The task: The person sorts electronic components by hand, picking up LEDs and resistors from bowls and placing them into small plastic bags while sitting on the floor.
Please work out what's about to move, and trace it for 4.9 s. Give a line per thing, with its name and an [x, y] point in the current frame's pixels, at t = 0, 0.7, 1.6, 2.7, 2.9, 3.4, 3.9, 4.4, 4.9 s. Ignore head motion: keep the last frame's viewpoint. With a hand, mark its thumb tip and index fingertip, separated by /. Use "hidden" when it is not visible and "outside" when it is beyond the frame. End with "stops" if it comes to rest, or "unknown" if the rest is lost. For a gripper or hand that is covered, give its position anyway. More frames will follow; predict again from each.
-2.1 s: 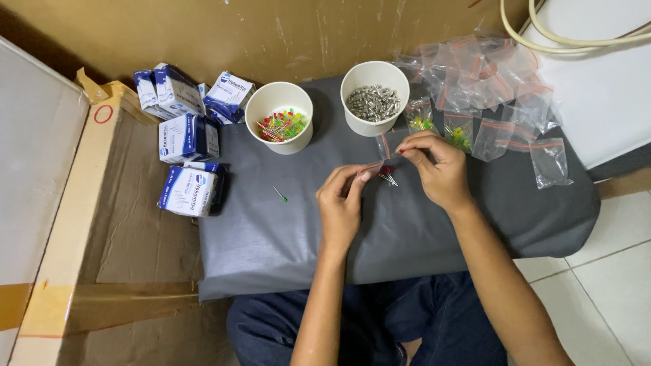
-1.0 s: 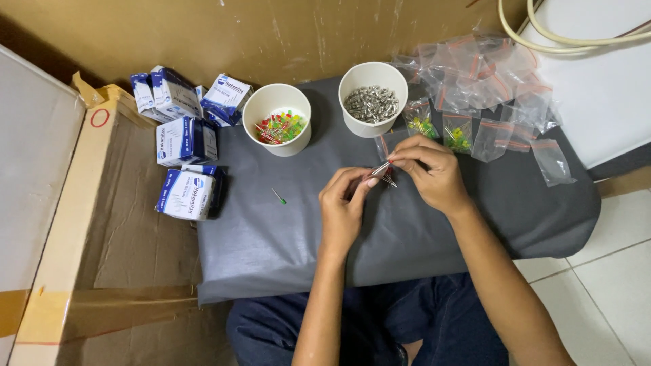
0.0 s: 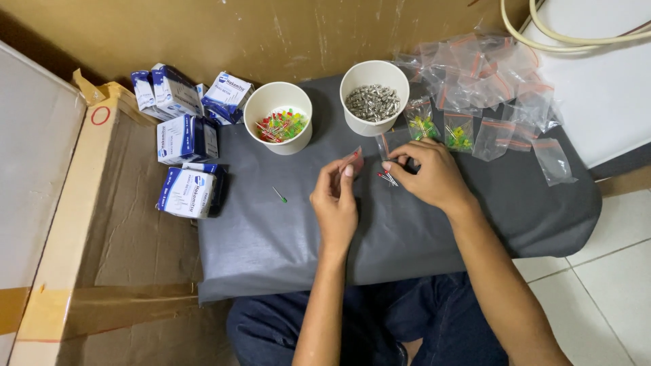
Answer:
small clear zip bag for red LEDs: [352, 164] [355, 170] [363, 171] [365, 173] [366, 174] [355, 169] [363, 172] stops
small bunch of red LEDs: [387, 176] [377, 181] [394, 157] [376, 166] hidden hidden hidden hidden hidden
red LED: hidden hidden [386, 189] [386, 189] [386, 189] [381, 182] [377, 175] [371, 167] [367, 164]
left hand: [350, 169]/[350, 162] [350, 171]/[349, 168] [361, 173]/[364, 168] [368, 175]/[370, 169] [367, 174]/[367, 173] [353, 169]/[358, 162] [358, 172]/[359, 161] [367, 173]/[363, 173] [364, 175]/[364, 166]
right hand: [393, 165]/[393, 159] [380, 186]/[377, 177] [394, 159]/[398, 148] [387, 171]/[385, 157] [387, 171]/[384, 156] [387, 194]/[385, 188] [378, 174]/[376, 172] [379, 161]/[373, 160] [374, 159]/[374, 153]

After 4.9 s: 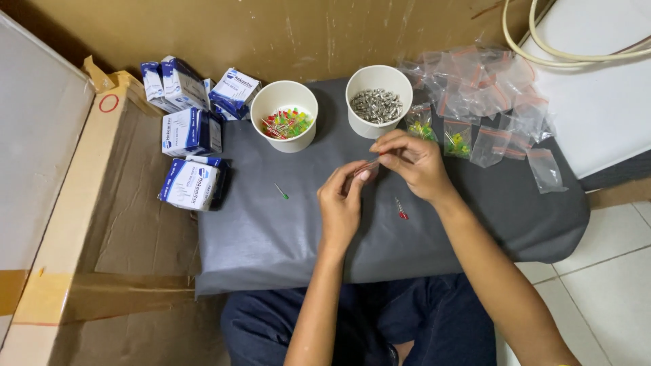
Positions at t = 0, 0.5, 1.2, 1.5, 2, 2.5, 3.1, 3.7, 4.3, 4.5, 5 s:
red LED: [401, 212] [401, 212] [401, 212] [401, 212] [401, 212] [394, 202] [385, 189] [381, 177] [385, 172] [390, 158] [377, 151]
red LED: [405, 215] [405, 215] [405, 215] [405, 215] [405, 215] [396, 205] [385, 193] [380, 181] [386, 187] stops
left hand: [367, 174]/[368, 164] [371, 176]/[368, 163] [369, 174]/[368, 164] [366, 173]/[365, 164] [360, 171]/[363, 168] [356, 170]/[359, 166] [350, 167]/[352, 162] [350, 167]/[352, 162] [354, 168]/[357, 166] [357, 168]/[356, 168] [368, 173]/[362, 167]
right hand: [378, 158]/[377, 153] [379, 160]/[380, 150] [374, 165]/[371, 159] [382, 161]/[374, 151] [404, 203]/[397, 189] [386, 195]/[385, 194] [393, 191]/[389, 187] [392, 184]/[388, 186] [396, 173]/[385, 174] [400, 155]/[390, 158] [385, 149]/[380, 147]

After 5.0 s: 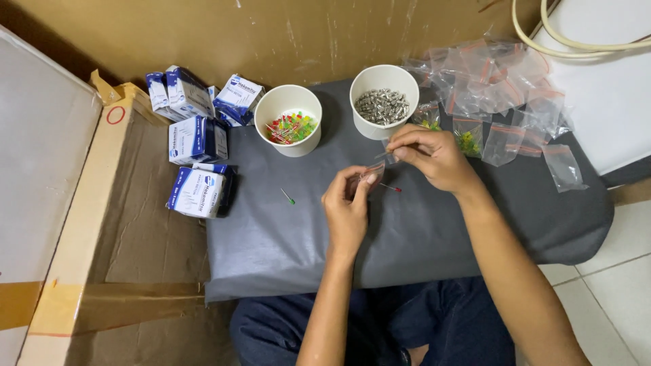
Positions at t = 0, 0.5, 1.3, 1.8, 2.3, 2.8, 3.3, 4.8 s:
small clear zip bag for red LEDs: [369, 177] [373, 178] [369, 177] [361, 175] [372, 178] [374, 178] [369, 176] [381, 184]
red LED: [396, 189] [396, 189] [396, 189] [392, 190] [398, 163] [400, 155] hidden hidden
left hand: [377, 177]/[371, 171] [380, 179]/[373, 173] [370, 174]/[368, 169] [358, 172]/[360, 167] [372, 175]/[370, 177] [378, 181]/[372, 174] [370, 175]/[367, 169] [381, 181]/[381, 183]
right hand: [394, 152]/[389, 150] [397, 155]/[398, 151] [388, 165]/[381, 158] [397, 199]/[398, 190] [398, 160]/[401, 157] [398, 156]/[404, 146] [386, 167]/[384, 149] [385, 179]/[386, 177]

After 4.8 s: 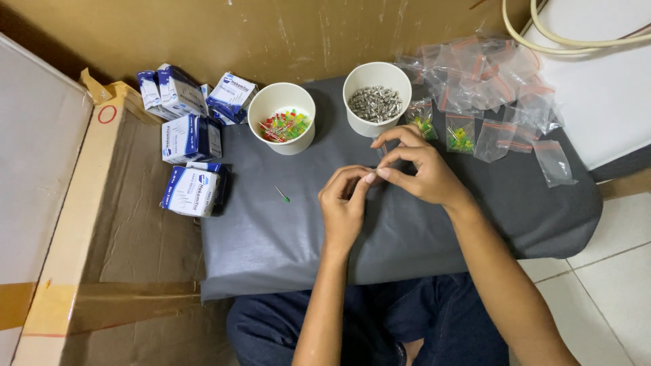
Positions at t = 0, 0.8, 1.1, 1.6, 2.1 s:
small clear zip bag for red LEDs: [373, 178] [405, 156] [401, 145] [402, 147] [403, 150]
left hand: [374, 175]/[374, 177] [409, 167]/[404, 150] [399, 163]/[382, 136] [405, 168]/[402, 155] [401, 165]/[397, 154]
right hand: [378, 173]/[379, 171] [411, 147]/[410, 138] [414, 147]/[418, 129] [416, 146]/[416, 134] [430, 124]/[430, 117]

